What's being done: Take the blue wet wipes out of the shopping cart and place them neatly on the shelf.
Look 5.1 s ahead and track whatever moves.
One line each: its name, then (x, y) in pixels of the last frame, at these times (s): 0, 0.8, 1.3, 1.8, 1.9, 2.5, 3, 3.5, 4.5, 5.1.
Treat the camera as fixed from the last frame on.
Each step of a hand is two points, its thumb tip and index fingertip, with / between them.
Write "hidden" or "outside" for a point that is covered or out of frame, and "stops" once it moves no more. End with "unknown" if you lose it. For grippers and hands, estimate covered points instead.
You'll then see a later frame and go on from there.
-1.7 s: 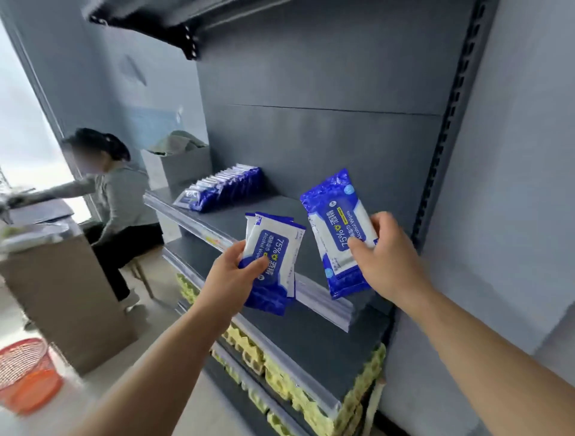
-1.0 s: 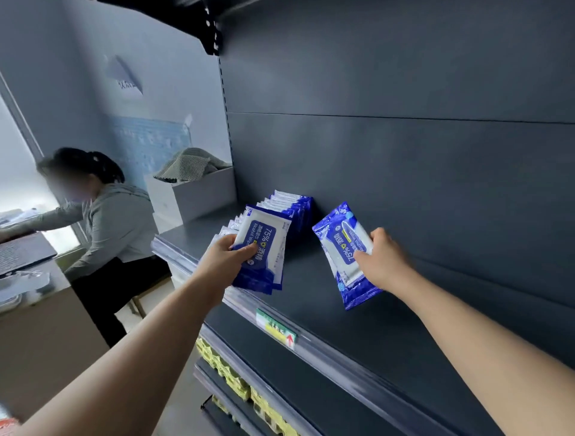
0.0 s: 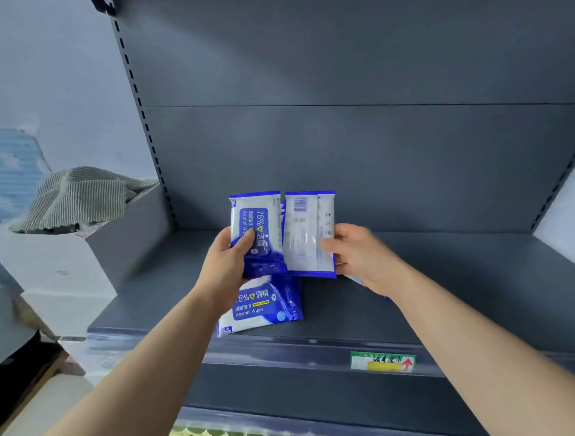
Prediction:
bunch of blue wet wipe packs: (280, 235) (245, 255) (237, 269) (218, 315) (220, 314) (236, 299) (221, 330) stops
pair of blue wet wipe packs: (359, 280) (359, 280) (359, 280) (359, 280) (359, 280) (345, 270) (361, 277) (297, 270) (267, 294) (251, 298)
left hand: (255, 230)/(257, 231) (260, 243)/(261, 231) (246, 244)/(269, 246) (252, 313)/(227, 288) (253, 314)/(229, 289) (250, 294)/(228, 255) (246, 298)/(220, 249) (245, 272)/(251, 274) (227, 289)/(222, 265) (245, 292)/(236, 288)
right hand: (320, 244)/(312, 238) (310, 246)/(305, 206) (288, 256)/(289, 258) (264, 292)/(270, 271) (262, 293)/(270, 271) (341, 277)/(356, 256) (346, 260)/(361, 257) (302, 249)/(301, 242) (302, 278)/(319, 251) (290, 280)/(304, 267)

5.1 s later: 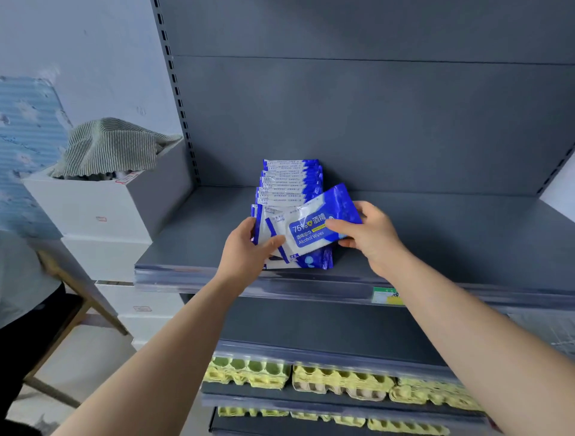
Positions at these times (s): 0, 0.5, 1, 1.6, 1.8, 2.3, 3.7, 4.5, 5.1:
pair of blue wet wipe packs: (305, 227) (292, 242) (285, 253) (286, 255) (286, 252) (286, 249) hidden hidden hidden
left hand: (281, 235)/(272, 232) (278, 252)/(261, 249) (272, 238)/(261, 195) (278, 239)/(264, 206) (283, 235)/(270, 195) (288, 232)/(272, 210) outside outside outside
right hand: (323, 225)/(335, 214) (303, 253)/(326, 220) (294, 242)/(314, 194) (299, 243)/(308, 206) (295, 247)/(303, 191) (290, 244)/(310, 198) outside outside outside

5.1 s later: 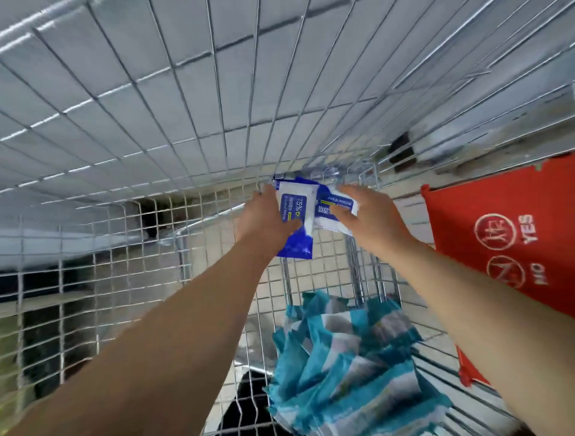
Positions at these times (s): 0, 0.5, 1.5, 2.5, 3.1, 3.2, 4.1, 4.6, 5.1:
blue wet wipe pack: (296, 218) (274, 225) hidden hidden hidden hidden hidden hidden hidden
left hand: (301, 222)/(276, 194) (272, 223)/(259, 202) unknown
right hand: (335, 207)/(337, 187) (319, 215)/(331, 200) unknown

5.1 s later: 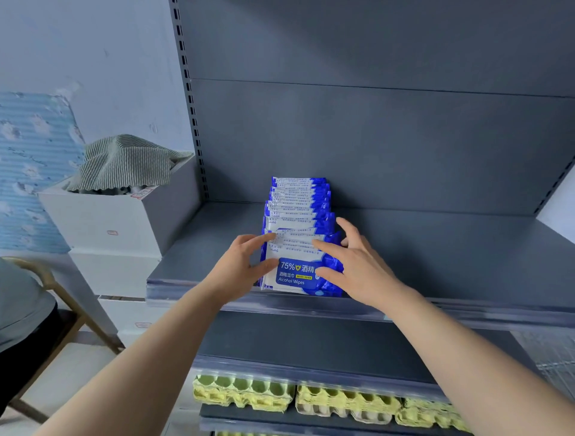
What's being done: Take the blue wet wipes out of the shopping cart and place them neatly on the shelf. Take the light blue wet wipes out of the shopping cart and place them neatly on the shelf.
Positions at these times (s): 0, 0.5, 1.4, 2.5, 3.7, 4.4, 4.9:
left hand: (276, 259)/(272, 230) (283, 237)/(275, 206) (283, 203)/(280, 204) (283, 228)/(278, 227) (283, 242)/(276, 208) outside outside
right hand: (316, 267)/(314, 237) (314, 255)/(322, 208) (317, 201)/(330, 195) (326, 231)/(327, 223) (316, 226)/(322, 211) outside outside

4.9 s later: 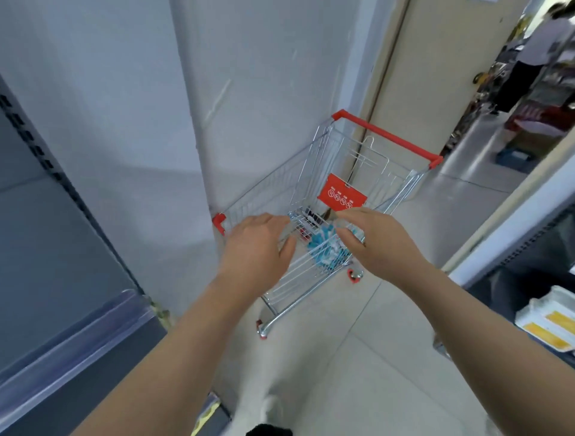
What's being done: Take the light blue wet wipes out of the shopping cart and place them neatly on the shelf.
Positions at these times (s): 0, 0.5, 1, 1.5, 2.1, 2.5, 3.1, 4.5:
pair of light blue wet wipe packs: hidden hidden hidden (332, 240) (329, 236) (316, 238) (311, 239) (274, 181)
pair of light blue wet wipe packs: hidden hidden hidden hidden (344, 238) (337, 242) (335, 238) (308, 146)
left hand: (292, 234)/(287, 221) (328, 179)/(322, 177) (328, 213)/(324, 213) (328, 242)/(327, 242) (320, 236)/(317, 235) (307, 240)/(307, 238) (304, 240)/(300, 240) (269, 187)/(267, 191)
right hand: (338, 225)/(333, 214) (354, 181)/(351, 175) (347, 212)/(340, 212) (347, 235)/(344, 237) (339, 227)/(334, 226) (338, 239)/(329, 230) (339, 242)/(339, 239) (300, 146)/(304, 144)

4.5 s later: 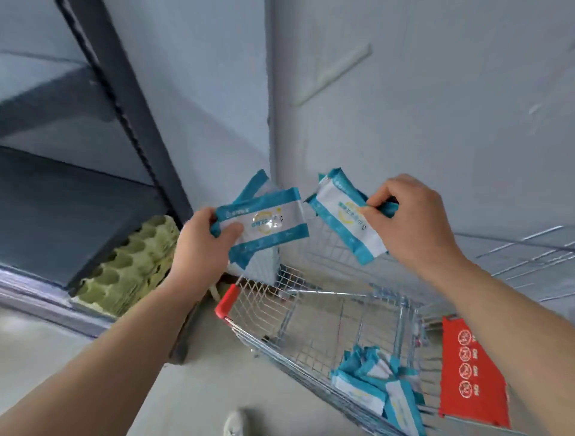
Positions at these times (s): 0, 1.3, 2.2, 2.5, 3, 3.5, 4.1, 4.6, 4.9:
pair of light blue wet wipe packs: (262, 220) outside outside outside outside outside outside stops
pair of light blue wet wipe packs: (351, 216) outside outside outside outside outside outside outside outside
left hand: (238, 220)/(232, 222) outside outside outside outside outside outside outside outside
right hand: (367, 209)/(370, 210) outside outside outside outside outside outside outside outside

